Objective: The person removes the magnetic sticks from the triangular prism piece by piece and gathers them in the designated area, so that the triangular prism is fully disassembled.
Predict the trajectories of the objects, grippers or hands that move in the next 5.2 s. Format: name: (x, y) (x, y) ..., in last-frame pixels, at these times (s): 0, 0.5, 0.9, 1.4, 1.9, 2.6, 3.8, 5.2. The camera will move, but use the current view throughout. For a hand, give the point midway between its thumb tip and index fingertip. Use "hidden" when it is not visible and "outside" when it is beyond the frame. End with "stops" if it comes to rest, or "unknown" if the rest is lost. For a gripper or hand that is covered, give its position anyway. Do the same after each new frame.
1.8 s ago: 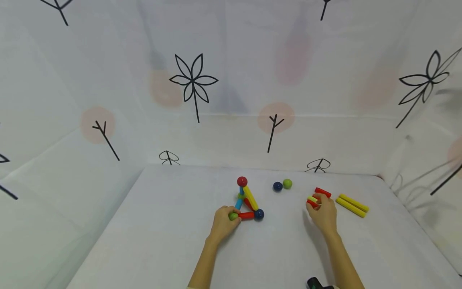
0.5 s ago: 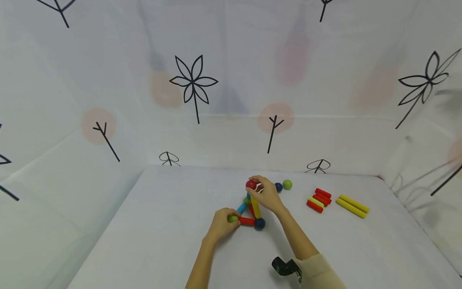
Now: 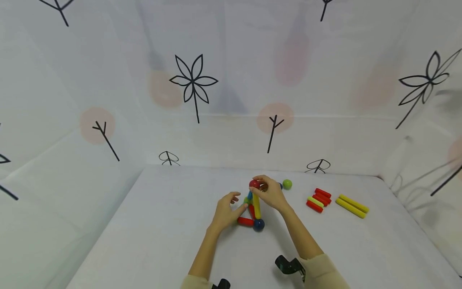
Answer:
red magnetic ball: (254, 185) (255, 185) (254, 184) (255, 185) (255, 184) (258, 182) (285, 196) (286, 193)
left hand: (250, 201) (260, 191) (261, 193) (263, 192) (263, 193) (264, 194) (263, 194) (249, 212)
right hand: (259, 185) (260, 185) (259, 186) (257, 186) (257, 187) (261, 182) (293, 197) (257, 192)

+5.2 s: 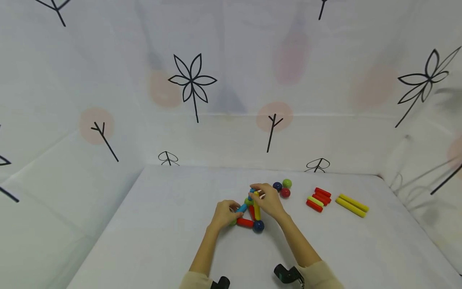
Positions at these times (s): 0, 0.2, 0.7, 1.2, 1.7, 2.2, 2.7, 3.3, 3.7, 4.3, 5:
short blue magnetic stick: (251, 193) (252, 193) (257, 198) (257, 199) (258, 203) (259, 204) (260, 203) (265, 200) (272, 201) (299, 205) (312, 210)
long yellow magnetic stick: (257, 206) (258, 206) (260, 210) (259, 213) (259, 216) stops
green magnetic ball: (234, 222) (233, 222) (227, 206) (222, 209) stops
dark blue magnetic ball: (258, 226) (258, 226) (247, 226) (245, 227) (243, 228) stops
left hand: (248, 212) (248, 212) (242, 206) (256, 202) stops
right hand: (257, 191) (259, 192) (266, 198) (266, 200) (268, 205) (270, 203) (270, 204) (274, 202) (282, 202) (309, 207) (323, 213)

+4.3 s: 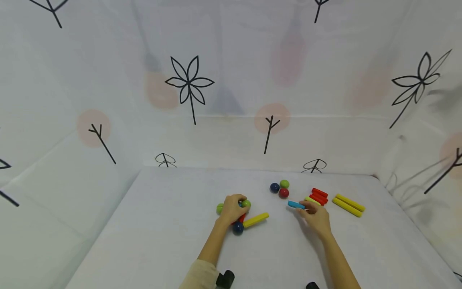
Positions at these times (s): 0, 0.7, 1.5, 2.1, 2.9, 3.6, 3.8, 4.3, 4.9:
short blue magnetic stick: (296, 206) (309, 210) stops
long yellow magnetic stick: (256, 220) (256, 220) (256, 220) (256, 220) (257, 228) (257, 231) (257, 233) (265, 229) (322, 224)
left hand: (254, 204) (254, 204) (252, 225) (248, 230) stops
right hand: (306, 207) (320, 213) (304, 207) (272, 216) (266, 228) (266, 235) (267, 236) (275, 233) (333, 227)

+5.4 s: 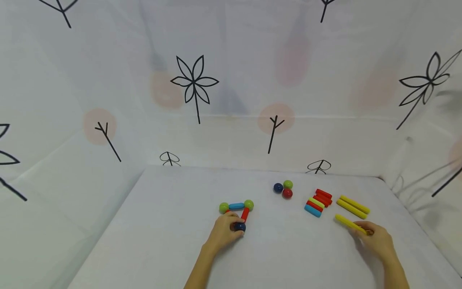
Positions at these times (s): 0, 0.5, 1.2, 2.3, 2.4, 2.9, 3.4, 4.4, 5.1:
long yellow magnetic stick: (350, 225) (355, 220) stops
green magnetic ball: (249, 205) (249, 205) (249, 205) (265, 218) (265, 218) (266, 218) (265, 220) (278, 212) (279, 198)
green magnetic ball: (224, 208) (224, 208) (224, 208) (244, 203) stops
short blue magnetic stick: (237, 206) (237, 206) (237, 206) (254, 210) (254, 210) (256, 210) (255, 210) stops
short red magnetic stick: (245, 214) (245, 214) (245, 214) (253, 222) stops
short red magnetic stick: (229, 212) (229, 212) (229, 212) (243, 211) stops
left hand: (250, 229) (250, 229) (250, 229) (251, 228) (252, 228) (258, 223) (260, 223) (257, 225) (256, 224)
right hand: (363, 227) (368, 222) (376, 220) (274, 220) (273, 221) (268, 220) (267, 221) (282, 212) (286, 199)

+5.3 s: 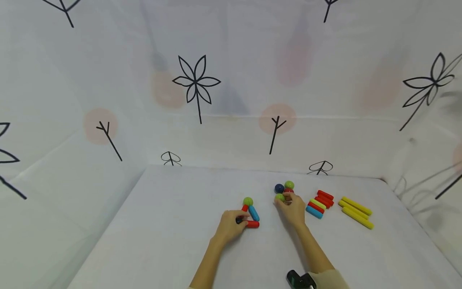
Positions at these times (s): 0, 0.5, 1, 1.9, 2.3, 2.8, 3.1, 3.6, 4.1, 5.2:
short blue magnetic stick: (254, 214) (254, 214) (254, 213) (263, 210) (278, 211) (303, 217) (311, 219) (311, 221) (310, 221) (312, 217)
left hand: (255, 221) (252, 212) (254, 202) stops
right hand: (287, 198) (284, 203) (263, 209) (267, 212) (283, 212) (309, 217) (317, 220) (322, 224) (322, 224) (326, 221)

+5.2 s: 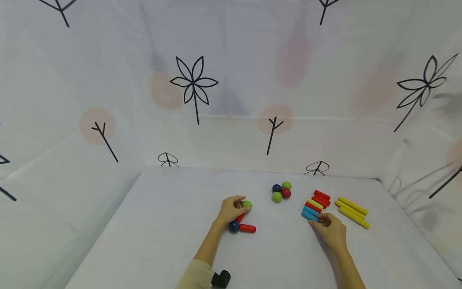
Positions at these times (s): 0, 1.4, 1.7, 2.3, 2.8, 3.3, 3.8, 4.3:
short red magnetic stick: (248, 229) (254, 227) (254, 227) (255, 224) (255, 224) (255, 225) (257, 226) (285, 221)
left hand: (254, 205) (250, 226) stops
right hand: (322, 221) (265, 227) (265, 227) (262, 225) (261, 227) (261, 229) (262, 228) (291, 223)

